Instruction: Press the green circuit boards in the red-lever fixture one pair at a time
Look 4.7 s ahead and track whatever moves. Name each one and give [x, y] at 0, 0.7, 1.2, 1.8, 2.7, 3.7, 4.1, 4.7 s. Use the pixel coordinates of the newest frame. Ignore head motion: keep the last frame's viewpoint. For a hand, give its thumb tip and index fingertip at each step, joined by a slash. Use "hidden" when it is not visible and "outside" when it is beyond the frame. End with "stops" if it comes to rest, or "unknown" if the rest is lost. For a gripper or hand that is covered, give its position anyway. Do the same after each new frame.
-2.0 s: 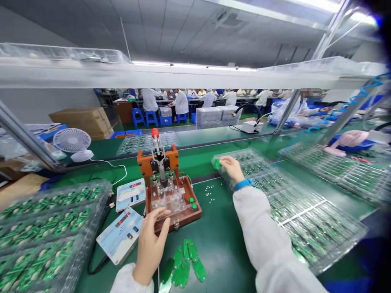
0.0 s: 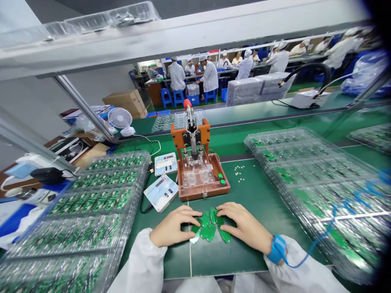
red-handled fixture lever: [187, 104] [187, 104] [187, 104] [187, 104] [191, 135] [195, 150] stops
green oval circuit board: [199, 222] [196, 226] [187, 186] [192, 180] stops
green oval circuit board: [220, 219] [205, 176] [205, 176] [203, 177] [201, 177] [201, 177] hidden hidden
left hand: [194, 238]/[200, 229] [201, 236]/[200, 224] [190, 193]/[188, 189] [191, 182]/[191, 179] [217, 213]/[220, 208] [179, 183]/[182, 190] [171, 193]/[170, 169] [170, 195]/[167, 167]
right hand: [221, 228]/[217, 218] [204, 180]/[201, 174] [206, 181]/[202, 178] [207, 179]/[206, 178] [199, 139]/[179, 126] [200, 165]/[193, 152] stops

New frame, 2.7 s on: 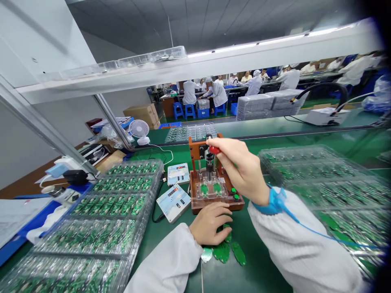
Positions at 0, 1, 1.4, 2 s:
red-handled fixture lever: [214, 150] [213, 163] stops
left hand: [231, 230]/[234, 224] [193, 193]/[195, 201] [183, 204]/[182, 179] [181, 206]/[179, 177]
right hand: [221, 153]/[205, 142] [217, 177]/[213, 165] stops

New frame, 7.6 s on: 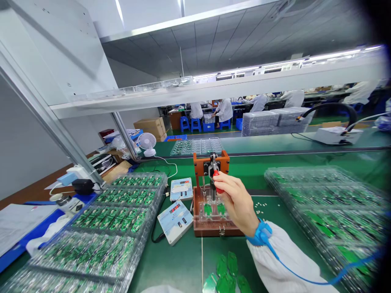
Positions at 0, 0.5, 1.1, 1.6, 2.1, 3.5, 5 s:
red-handled fixture lever: [217, 179] [212, 134] [211, 138] stops
green oval circuit board: [208, 209] [208, 209] [208, 209] [208, 210] [223, 225] hidden hidden
green oval circuit board: [221, 209] [221, 209] [221, 209] [222, 211] [228, 226] hidden hidden
green oval circuit board: [211, 284] [211, 284] [211, 284] [211, 284] [211, 284] hidden [205, 229]
green oval circuit board: [232, 262] [232, 262] [232, 262] [232, 262] [232, 262] [232, 262] [236, 223]
right hand: [220, 192]/[212, 184] [211, 124]/[204, 130] [237, 173]/[234, 170] [222, 205]/[218, 202] [221, 219]/[220, 217] [302, 147]/[307, 148] [236, 232]/[232, 223]

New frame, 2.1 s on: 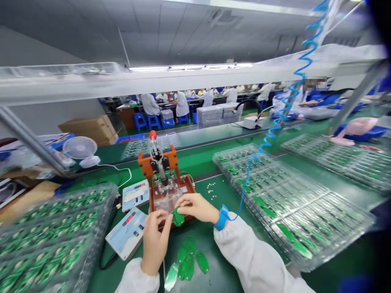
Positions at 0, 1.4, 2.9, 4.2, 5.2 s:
red-handled fixture lever: [153, 135] [153, 135] [153, 135] [154, 136] [157, 176]
green oval circuit board: [172, 276] hidden [160, 229] [163, 208] [163, 208]
green oval circuit board: [191, 245] [191, 245] [188, 210] [175, 204] [175, 204]
left hand: [170, 216]/[165, 213] [170, 222]/[173, 217] [163, 239]/[161, 229] [196, 239]/[199, 228] [195, 236]/[198, 232]
right hand: [175, 212]/[176, 210] [232, 134]/[235, 134] [190, 218]/[186, 212] [159, 122]/[159, 127] [169, 192]/[152, 186]

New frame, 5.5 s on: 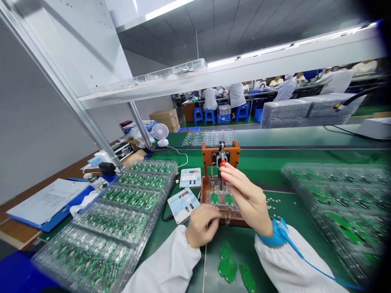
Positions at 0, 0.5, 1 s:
left hand: [217, 219]/[224, 220] [190, 208]/[195, 183] [191, 208]/[194, 181]

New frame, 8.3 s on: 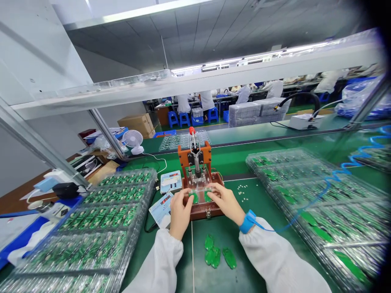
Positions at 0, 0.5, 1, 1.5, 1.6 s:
green oval circuit board: [194, 198] [243, 173] [284, 171] [275, 165] [275, 165]
green oval circuit board: [208, 196] [244, 173] [287, 172] [281, 165] [281, 165]
left hand: [193, 196]/[193, 192] [204, 209]/[198, 196] [205, 213]/[202, 200] [207, 213]/[208, 205] [207, 213]/[209, 207]
right hand: [208, 192]/[206, 189] [242, 173]/[242, 171] [278, 168]/[280, 166] [279, 155]/[284, 155] [281, 148]/[285, 150]

